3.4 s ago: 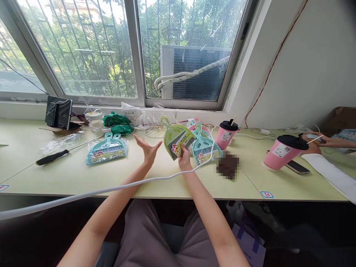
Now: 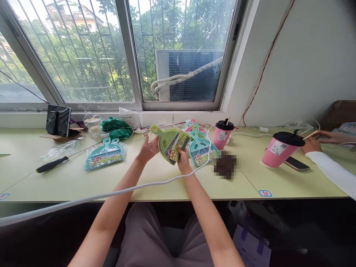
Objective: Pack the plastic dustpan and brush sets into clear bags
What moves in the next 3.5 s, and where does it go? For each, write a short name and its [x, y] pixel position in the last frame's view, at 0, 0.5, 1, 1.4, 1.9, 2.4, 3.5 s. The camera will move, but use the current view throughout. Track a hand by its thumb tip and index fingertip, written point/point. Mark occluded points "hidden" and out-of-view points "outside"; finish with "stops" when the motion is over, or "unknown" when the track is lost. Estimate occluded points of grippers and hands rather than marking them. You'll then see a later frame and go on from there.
green dustpan and brush set in clear bag: [172, 143] [179, 142] [181, 142] [184, 142] [187, 142] [186, 141] [178, 140]
left hand: [147, 132]/[163, 133] [168, 140]/[174, 137] [179, 151]/[162, 135] [182, 148]/[181, 136] [180, 149]/[182, 145] [180, 152]/[169, 143] [176, 149]/[171, 148]
right hand: [176, 146]/[178, 144] [185, 146]/[186, 144] [186, 146]/[188, 145] [185, 146]/[187, 144] [189, 147]/[190, 146] [190, 147]/[192, 146] [180, 148]/[184, 147]

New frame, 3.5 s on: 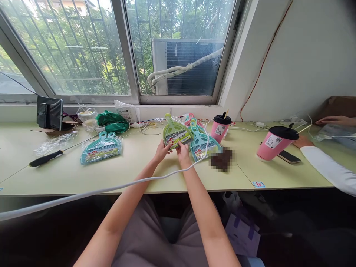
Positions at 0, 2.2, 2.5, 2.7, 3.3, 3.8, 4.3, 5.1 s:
green dustpan and brush set in clear bag: [176, 133] [150, 145] [151, 145] [153, 146] [156, 151] [156, 157] [158, 156] [157, 153]
right hand: [178, 142]/[182, 141] [162, 151]/[161, 143] [163, 151]/[161, 143] [163, 152]/[163, 143] [166, 155]/[165, 145] [167, 155]/[167, 144] [167, 155]/[166, 147] [168, 150]/[166, 146]

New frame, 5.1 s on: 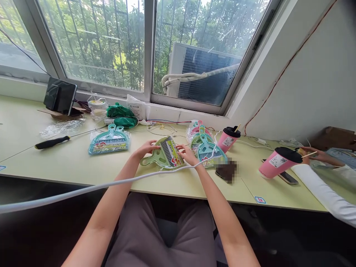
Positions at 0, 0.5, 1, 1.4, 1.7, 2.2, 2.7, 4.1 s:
green dustpan and brush set in clear bag: [166, 154] [163, 150] [165, 161] [165, 162] [167, 162] [169, 162] [170, 165] [145, 130]
left hand: [162, 147]/[162, 144] [159, 145]/[157, 143] [161, 148]/[160, 144] [159, 149]/[156, 145] [160, 149]/[158, 147] [158, 148]/[155, 147] [165, 156]/[166, 150] [150, 140]/[145, 136]
right hand: [177, 152]/[175, 148] [181, 147]/[186, 144] [179, 151]/[178, 148] [178, 156]/[180, 152] [182, 149]/[180, 153] [183, 155]/[182, 149] [183, 156]/[183, 149] [179, 149]/[177, 147]

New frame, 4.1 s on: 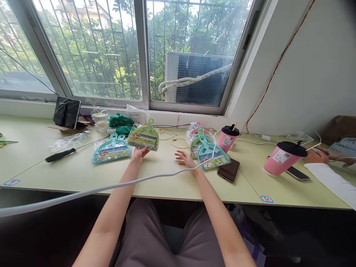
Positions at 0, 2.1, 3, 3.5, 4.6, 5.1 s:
green dustpan and brush set in clear bag: [144, 136] [165, 149] [167, 147] [160, 137] [168, 137] [168, 137]
teal plastic dustpan: [111, 151] [111, 151] [111, 151] [111, 151] [133, 163] [167, 154]
teal hand brush: [111, 149] [111, 149] [111, 149] [111, 149] [135, 161] [167, 152]
clear plastic bag: [111, 152] [111, 152] [111, 152] [111, 152] [133, 165] [167, 155]
colorful paper label card: [112, 155] [112, 155] [112, 155] [112, 155] [134, 169] [170, 159]
left hand: [150, 146]/[145, 143] [161, 150]/[159, 149] [159, 150]/[159, 150] [154, 138]/[154, 142] [146, 173]/[142, 158] [177, 162]/[175, 152]
right hand: [178, 153]/[176, 151] [182, 144]/[181, 141] [177, 148]/[180, 140] [175, 149]/[176, 141] [173, 153]/[172, 149] [177, 159]/[175, 155]

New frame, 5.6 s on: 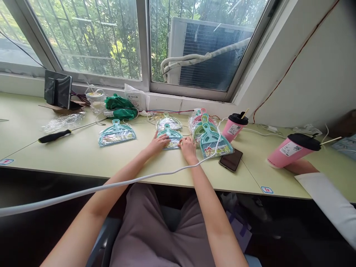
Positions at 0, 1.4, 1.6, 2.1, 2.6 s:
clear plastic bag: [169, 139] [166, 137] [165, 138] [165, 139] [162, 140]
colorful paper label card: [171, 144] [170, 141] [169, 142] [167, 143] [163, 144]
left hand: [165, 144]/[172, 142] [174, 145]/[173, 136] [174, 146]/[173, 135] [166, 137]/[167, 139] [164, 150]/[166, 140]
right hand: [180, 144]/[180, 143] [178, 144]/[175, 143] [177, 145]/[174, 143] [180, 144]/[176, 146] [169, 151]/[165, 145]

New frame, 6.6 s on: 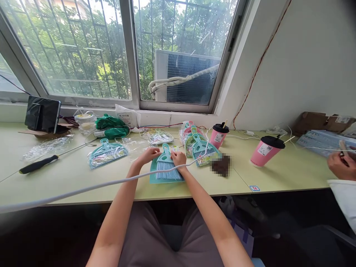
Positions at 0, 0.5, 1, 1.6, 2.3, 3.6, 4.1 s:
teal plastic dustpan: [166, 168] [168, 166] [161, 160] [156, 167] [156, 167] [154, 167] [151, 166]
teal hand brush: [166, 165] [164, 165] [175, 170] [190, 176] [193, 177] [194, 186] [173, 175]
left hand: [163, 153]/[157, 157] [163, 153]/[159, 157] [157, 151]/[157, 154] [155, 154]/[155, 156] [152, 149]/[154, 151] stops

